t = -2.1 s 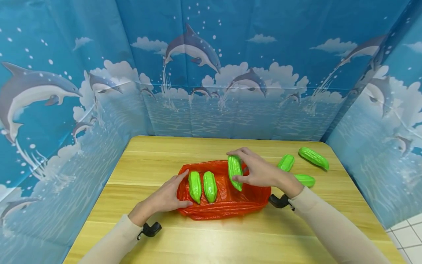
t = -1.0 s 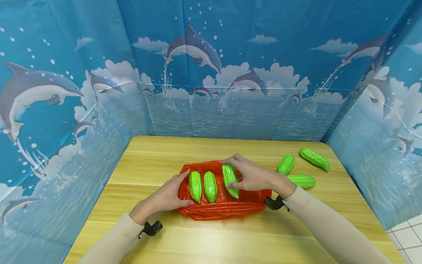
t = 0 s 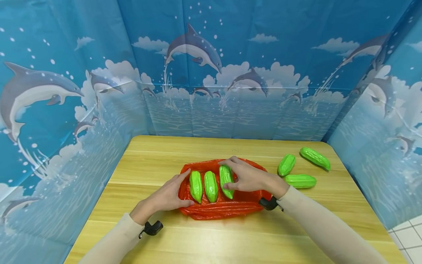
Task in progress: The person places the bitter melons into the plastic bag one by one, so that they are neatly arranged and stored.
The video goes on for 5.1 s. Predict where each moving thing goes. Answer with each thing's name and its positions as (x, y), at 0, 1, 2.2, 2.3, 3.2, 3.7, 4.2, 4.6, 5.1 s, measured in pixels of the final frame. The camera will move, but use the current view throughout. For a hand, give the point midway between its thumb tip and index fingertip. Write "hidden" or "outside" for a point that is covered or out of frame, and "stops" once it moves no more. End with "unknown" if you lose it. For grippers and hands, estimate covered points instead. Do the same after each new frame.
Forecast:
right hand: (227, 175) (231, 174) (254, 159) (256, 158) (285, 154) (294, 155) (294, 156) (290, 157) (289, 158)

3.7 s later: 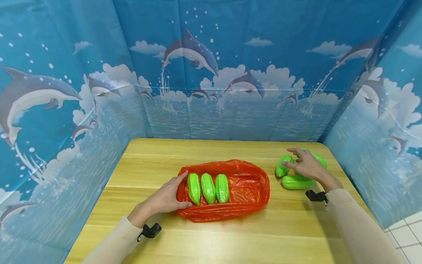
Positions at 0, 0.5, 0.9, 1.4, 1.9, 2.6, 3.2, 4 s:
green bitter melon: (284, 166) (284, 166) (284, 166) (282, 166) (282, 165) (280, 162) (279, 157) (277, 152)
right hand: (291, 156) (291, 157) (287, 158) (285, 159) (286, 158) (284, 155) (282, 153) (279, 151)

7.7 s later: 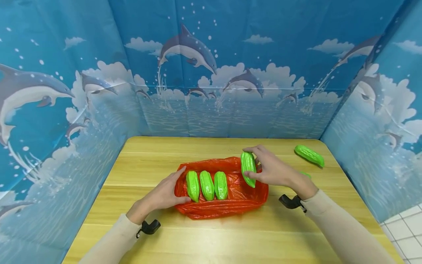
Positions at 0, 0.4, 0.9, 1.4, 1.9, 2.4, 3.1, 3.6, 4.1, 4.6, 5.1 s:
green bitter melon: (249, 169) (243, 173) (237, 179) (234, 182) stops
right hand: (249, 162) (244, 166) (238, 171) (237, 173) (239, 173) (247, 167) (262, 161) (277, 161) (288, 169) (292, 176) (292, 178)

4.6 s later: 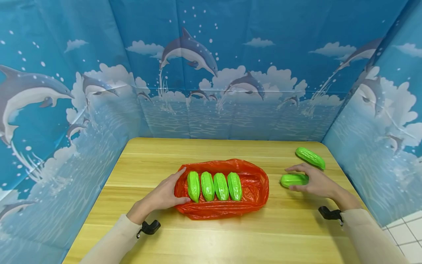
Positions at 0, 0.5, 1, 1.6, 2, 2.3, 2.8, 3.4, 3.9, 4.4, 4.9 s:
green bitter melon: (295, 180) (295, 180) (293, 181) (293, 182) (290, 182) (288, 180) (285, 179) (281, 173) (276, 171) (269, 170) (259, 169)
right hand: (293, 179) (293, 181) (293, 182) (293, 182) (289, 180) (286, 179) (284, 176) (283, 170) (277, 168) (270, 166) (261, 165)

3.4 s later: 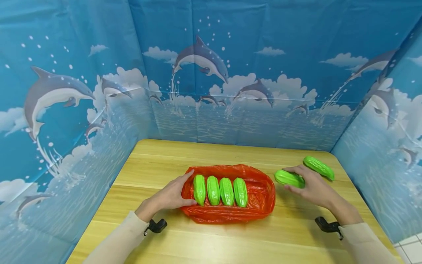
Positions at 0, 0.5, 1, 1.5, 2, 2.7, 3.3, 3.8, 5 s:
green bitter melon: (289, 179) (284, 176) (277, 175) (267, 173) (251, 173) (236, 175) (227, 179) (223, 183) (220, 188)
right hand: (290, 178) (285, 175) (277, 173) (268, 171) (252, 170) (237, 169) (230, 170) (227, 171) (233, 176)

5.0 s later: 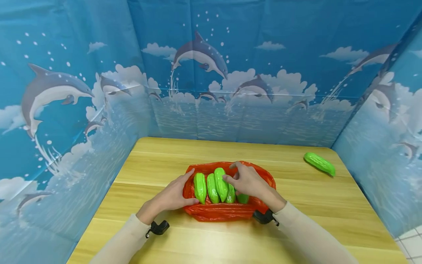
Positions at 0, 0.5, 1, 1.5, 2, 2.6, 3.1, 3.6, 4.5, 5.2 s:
green bitter melon: (320, 164) (320, 164) (320, 164) (320, 164) (318, 160) (314, 162) (310, 166) (303, 169) (291, 166) (283, 164)
right hand: (233, 173) (256, 157) (290, 148) (311, 151) (320, 157) (316, 161) (314, 162) (306, 163) (291, 158) (281, 156)

